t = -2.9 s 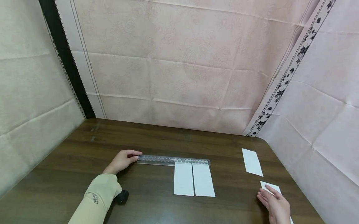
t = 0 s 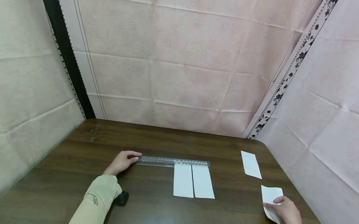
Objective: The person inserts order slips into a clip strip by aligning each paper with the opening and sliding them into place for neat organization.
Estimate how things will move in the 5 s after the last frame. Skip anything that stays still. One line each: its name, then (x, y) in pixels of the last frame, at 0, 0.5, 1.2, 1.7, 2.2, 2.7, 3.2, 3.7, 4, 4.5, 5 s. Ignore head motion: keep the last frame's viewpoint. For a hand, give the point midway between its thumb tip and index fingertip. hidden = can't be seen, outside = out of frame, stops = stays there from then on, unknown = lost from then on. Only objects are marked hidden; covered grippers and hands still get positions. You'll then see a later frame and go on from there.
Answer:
white paper order slip: (274, 204) (270, 204) (267, 198) (260, 194) (253, 189) (246, 185) (240, 182) (235, 180) (233, 179) (228, 177) (224, 176)
right hand: (269, 205) (270, 202) (269, 197) unknown

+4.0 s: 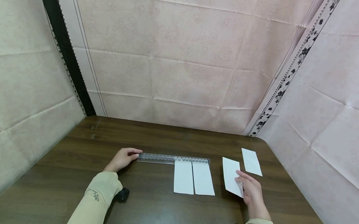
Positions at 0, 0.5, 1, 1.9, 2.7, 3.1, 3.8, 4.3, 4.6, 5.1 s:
white paper order slip: (233, 177) (229, 175) (225, 174) (215, 168) (205, 166) (201, 166) (195, 165) (191, 164) (189, 164) (185, 164)
right hand: (233, 175) (229, 174) (226, 172) (217, 168) (208, 165) (203, 165) (197, 164) (193, 163) (191, 163) (188, 162)

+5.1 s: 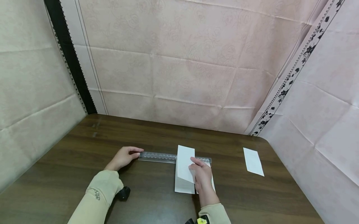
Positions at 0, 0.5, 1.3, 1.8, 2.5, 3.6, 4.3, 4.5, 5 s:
white paper order slip: (186, 163) (182, 163) (175, 163) (170, 164) (163, 165) (152, 168) (146, 170) (143, 171) (144, 172)
right hand: (189, 162) (185, 162) (178, 162) (173, 163) (167, 164) (156, 167) (149, 169) (146, 170) (146, 172)

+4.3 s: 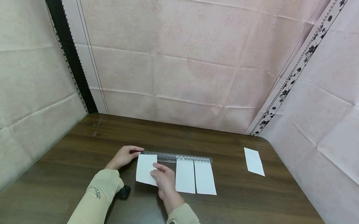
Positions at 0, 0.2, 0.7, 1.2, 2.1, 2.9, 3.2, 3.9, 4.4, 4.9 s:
white paper order slip: (147, 169) (144, 170) (144, 171) (143, 169) (147, 167) (151, 166) (153, 167) (157, 167) (161, 167) (164, 168)
right hand: (150, 169) (147, 170) (147, 171) (147, 169) (149, 167) (154, 167) (155, 167) (160, 168) (163, 168) (167, 169)

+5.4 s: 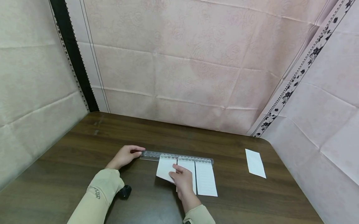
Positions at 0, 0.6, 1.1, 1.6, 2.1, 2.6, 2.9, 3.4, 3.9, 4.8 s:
right hand: (169, 169) (175, 167) (182, 167) (188, 166) (197, 165) (206, 163) (210, 162) (216, 162) (223, 161) (234, 162)

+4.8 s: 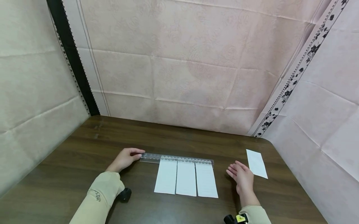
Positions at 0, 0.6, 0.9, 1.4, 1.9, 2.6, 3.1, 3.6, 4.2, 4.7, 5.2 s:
right hand: (234, 163) (241, 165) (244, 165) (250, 164) (255, 165) (259, 166) (260, 166) (258, 170) (256, 169) (255, 169) (250, 167)

